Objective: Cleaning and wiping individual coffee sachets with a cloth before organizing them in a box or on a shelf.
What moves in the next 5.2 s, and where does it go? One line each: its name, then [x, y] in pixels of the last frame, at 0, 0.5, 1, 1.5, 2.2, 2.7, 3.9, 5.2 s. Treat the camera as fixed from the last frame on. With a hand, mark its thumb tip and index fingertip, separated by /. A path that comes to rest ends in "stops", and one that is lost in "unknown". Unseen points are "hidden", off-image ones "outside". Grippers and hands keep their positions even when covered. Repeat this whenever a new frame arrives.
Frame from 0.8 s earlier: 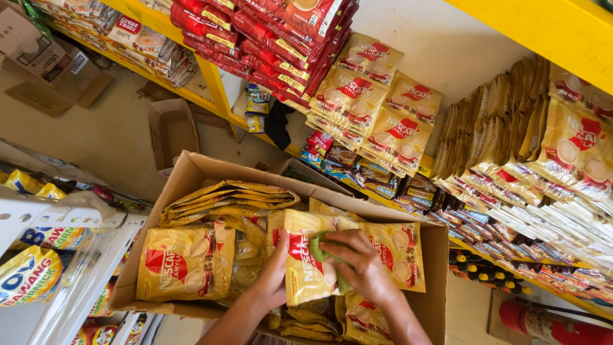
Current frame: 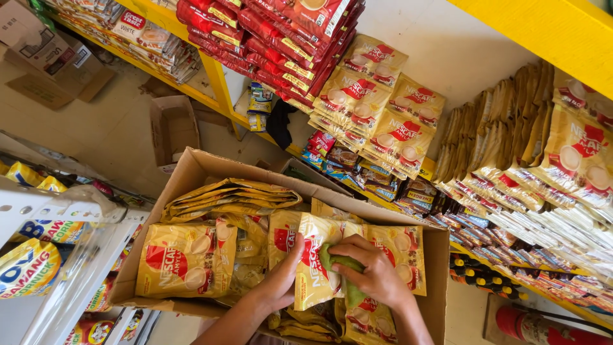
yellow Nescafe coffee sachet bundle: [321, 261] [328, 278] [324, 276] [312, 257] [314, 249] [310, 250] [310, 256] [336, 240]
green wiping cloth: [342, 265] [348, 242] [334, 240] [325, 237] [310, 259] [333, 264] [370, 257] [354, 255]
left hand: [299, 237]/[334, 246] [326, 269]/[332, 268] [320, 264]/[326, 262] [287, 233]/[323, 241] [274, 226]/[306, 242] [277, 228]/[307, 232] [279, 227]/[309, 229] [330, 263]/[330, 229]
right hand: [332, 267]/[330, 253] [349, 238]/[355, 224] [340, 251]/[334, 228] [330, 252]/[327, 232] [309, 276]/[307, 260] [340, 244]/[336, 232] [366, 247]/[372, 223] [367, 261]/[358, 242]

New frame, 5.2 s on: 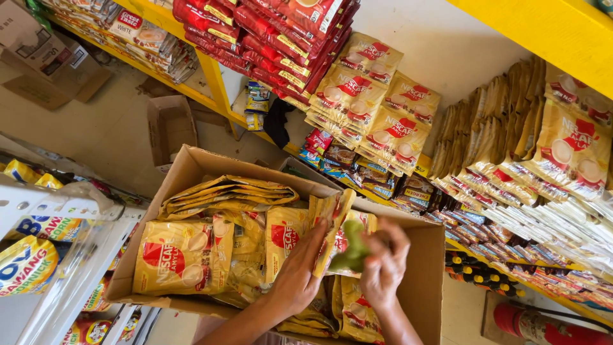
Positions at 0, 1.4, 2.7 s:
yellow Nescafe coffee sachet bundle: [334, 234] [351, 259] [329, 244]
green wiping cloth: [352, 247] [374, 249] [321, 236]
left hand: [329, 257]/[328, 223] [343, 293]/[357, 260] [286, 227]/[320, 229]
right hand: [366, 253]/[357, 235] [379, 233]/[376, 231] [305, 251]/[311, 233]

